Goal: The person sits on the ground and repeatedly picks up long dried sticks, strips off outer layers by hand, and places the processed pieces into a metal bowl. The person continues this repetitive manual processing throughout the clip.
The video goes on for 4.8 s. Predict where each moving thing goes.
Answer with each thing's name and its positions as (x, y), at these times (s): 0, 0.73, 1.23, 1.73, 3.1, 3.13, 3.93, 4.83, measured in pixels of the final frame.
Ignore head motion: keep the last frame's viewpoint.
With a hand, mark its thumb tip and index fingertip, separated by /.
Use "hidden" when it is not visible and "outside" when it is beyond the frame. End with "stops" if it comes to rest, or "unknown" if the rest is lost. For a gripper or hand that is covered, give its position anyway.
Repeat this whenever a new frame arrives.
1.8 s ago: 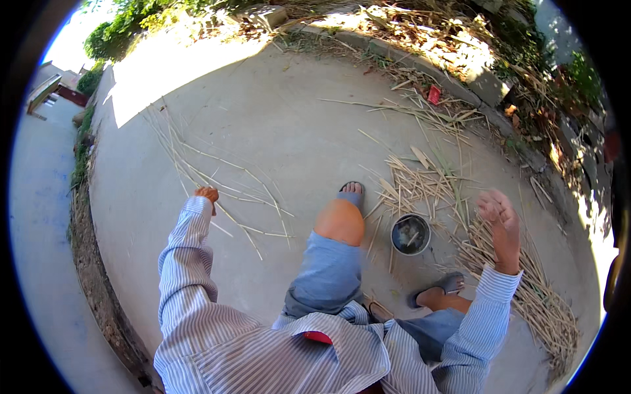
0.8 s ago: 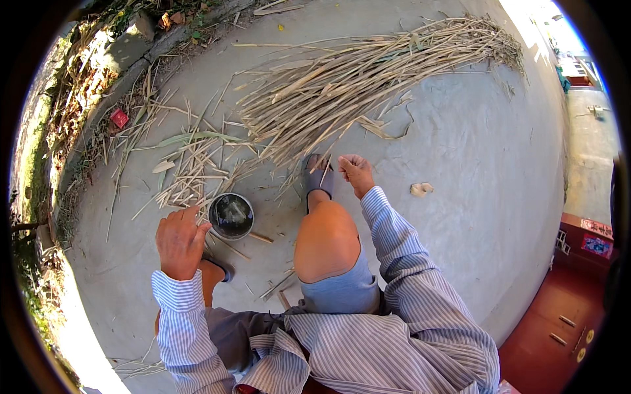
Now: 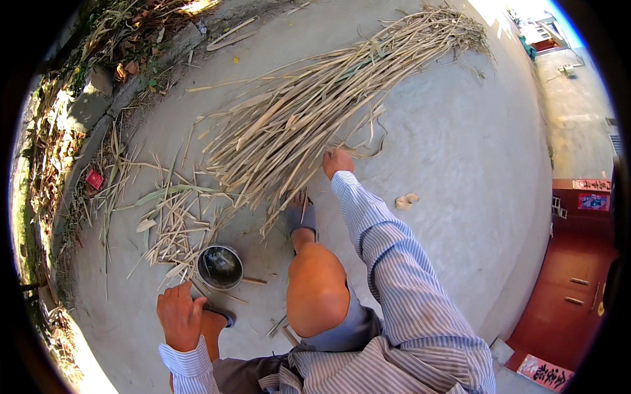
long dried reed stalk: (347, 138) (197, 209) (136, 219) (132, 235) (138, 222) (131, 235) (120, 239) (120, 254)
left hand: (202, 301)/(189, 286) (134, 316)/(103, 311) (89, 316)/(80, 316) (112, 279)/(110, 273) (87, 282)/(84, 281) (99, 276)/(94, 277) (116, 279)/(104, 274) (79, 287)/(76, 288)
right hand: (327, 154)/(332, 151) (202, 169)/(205, 170) (228, 109)/(225, 112) (153, 192)/(155, 181) (127, 221)/(131, 217) (125, 227)/(129, 222) (134, 177)/(150, 171) (131, 168)/(153, 168)

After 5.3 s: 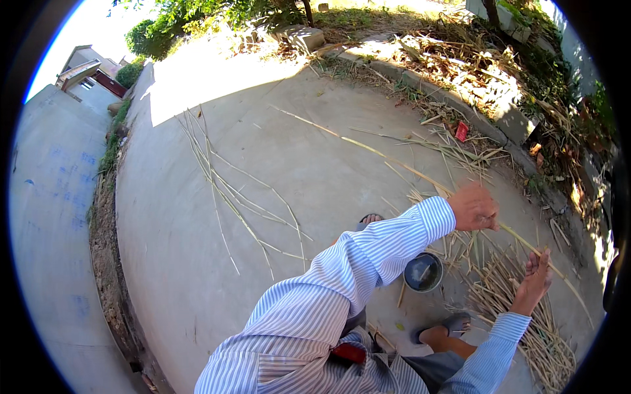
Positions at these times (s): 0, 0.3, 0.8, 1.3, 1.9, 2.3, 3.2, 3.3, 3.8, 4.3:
long dried reed stalk: (463, 199) (460, 191) (522, 238) (524, 243) (519, 237) (513, 232) (497, 221) (495, 220) (500, 225) (511, 218)
left hand: (489, 221)/(487, 216) (457, 189)/(457, 183) (471, 206)/(470, 199) (492, 195)/(489, 196) (490, 223)/(490, 215) (457, 200)/(458, 193) (476, 209)/(479, 195) (476, 216)/(479, 205) (476, 179)/(468, 167) (454, 185)/(452, 179)
right hand: (547, 252)/(543, 251) (555, 261)/(552, 258) (549, 254)/(545, 251) (547, 253)/(543, 247) (535, 242)/(529, 238) (556, 260)/(549, 256) (550, 252)/(541, 250) (550, 251)/(541, 249) (552, 253)/(545, 249) (560, 262)/(554, 257)

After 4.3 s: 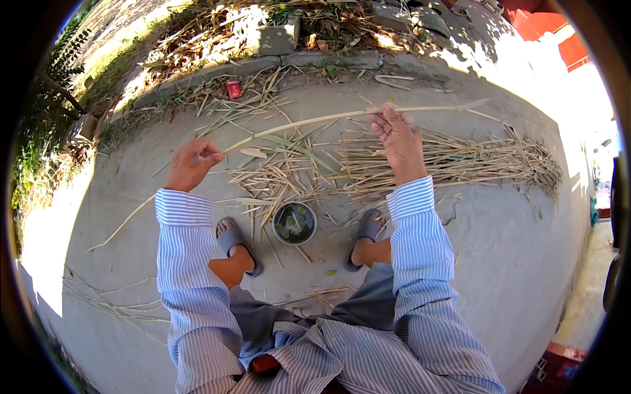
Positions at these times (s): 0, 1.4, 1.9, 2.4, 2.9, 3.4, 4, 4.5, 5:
long dried reed stalk: (291, 125) (277, 131) (282, 139) (272, 138) (251, 140) (234, 152) (227, 156) (228, 157) (212, 137)
left hand: (220, 156)/(214, 154) (259, 139)/(255, 135) (215, 116)/(207, 118) (244, 150)/(237, 146) (267, 142)/(263, 136) (235, 116)/(222, 111) (212, 115)/(208, 116) (257, 148)/(248, 148) (262, 123)/(256, 121)
right hand: (387, 104)/(379, 106) (362, 102)/(353, 117) (370, 104)/(361, 121) (371, 106)/(364, 112) (347, 117)/(337, 116) (341, 119)/(334, 124) (348, 115)/(343, 119) (347, 113)/(341, 115) (340, 114)/(335, 112)

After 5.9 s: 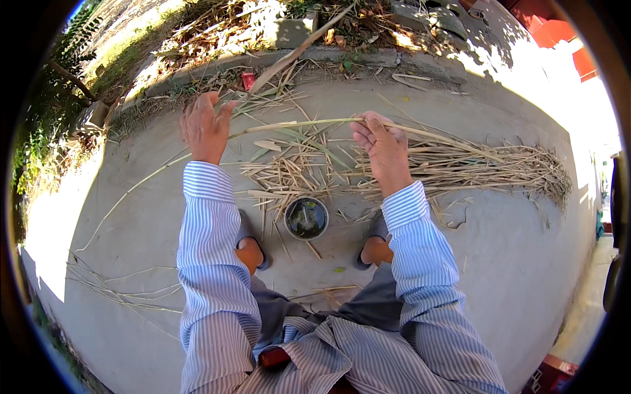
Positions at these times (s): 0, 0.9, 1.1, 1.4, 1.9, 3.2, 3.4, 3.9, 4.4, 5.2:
long dried reed stalk: (227, 138) (215, 156) (218, 149) (232, 168) (250, 192) (241, 176) (231, 182) (244, 189) (232, 194) (170, 256)
left hand: (234, 101)/(220, 98) (267, 139)/(256, 141) (244, 139)/(231, 140) (309, 135)/(298, 133) (289, 164)/(280, 164) (239, 111)/(239, 112) (242, 131)/(234, 126) (304, 155)/(298, 152) (277, 167)/(269, 165) (253, 191)/(247, 187)
right hand: (372, 116)/(366, 115) (371, 110)/(365, 108) (380, 107)/(374, 107) (341, 116)/(335, 119) (378, 105)/(374, 111) (368, 109)/(361, 114) (377, 107)/(369, 112) (366, 109)/(358, 114) (432, 106)/(426, 111) (356, 109)/(352, 110)

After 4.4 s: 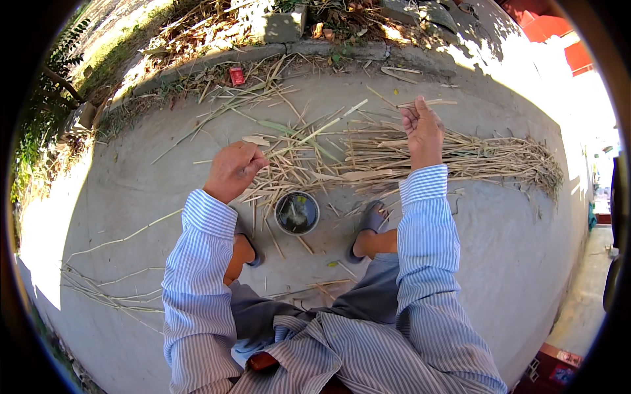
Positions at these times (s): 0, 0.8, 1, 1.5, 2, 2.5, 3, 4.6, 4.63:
long dried reed stalk: (219, 189) (160, 257) (115, 289) (133, 301) (129, 279) hidden hidden hidden hidden
long dried reed stalk: hidden hidden hidden hidden hidden hidden (430, 176) (314, 129) (319, 126)
left hand: (265, 161)/(257, 160) (241, 187)/(235, 184) (178, 220)/(172, 220) (152, 303)/(142, 295) (271, 180)/(271, 172) (289, 220)/(291, 218) (247, 115)/(247, 112) (264, 137)/(259, 135) (261, 133)/(256, 131)
right hand: (421, 96)/(415, 102) (344, 101)/(339, 102) (333, 106)/(330, 107) (363, 105)/(358, 101) (423, 177)/(419, 179) (404, 210)/(401, 212) (407, 171)/(409, 181) (376, 117)/(369, 113) (376, 117)/(369, 112)

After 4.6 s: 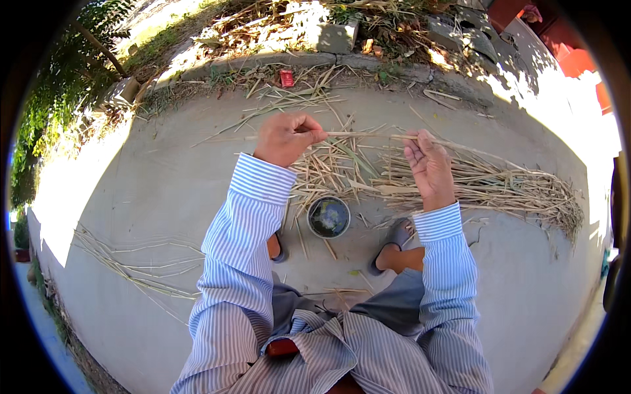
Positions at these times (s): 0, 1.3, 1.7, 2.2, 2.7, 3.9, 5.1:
long dried reed stalk: (375, 135) (397, 123) (410, 118) (426, 126) (391, 124) (375, 128) (388, 127)
left hand: (322, 131)/(317, 129) (268, 131)/(265, 127) (249, 110)/(254, 116) (331, 136)/(325, 130) (343, 135)/(341, 125) (324, 111)/(310, 100) (333, 131)/(328, 133)
right hand: (425, 136)/(419, 131) (470, 128)/(467, 129) (471, 129)/(467, 129) (417, 120)/(411, 120) (426, 117)/(421, 125) (415, 118)/(410, 127) (419, 119)/(414, 118)

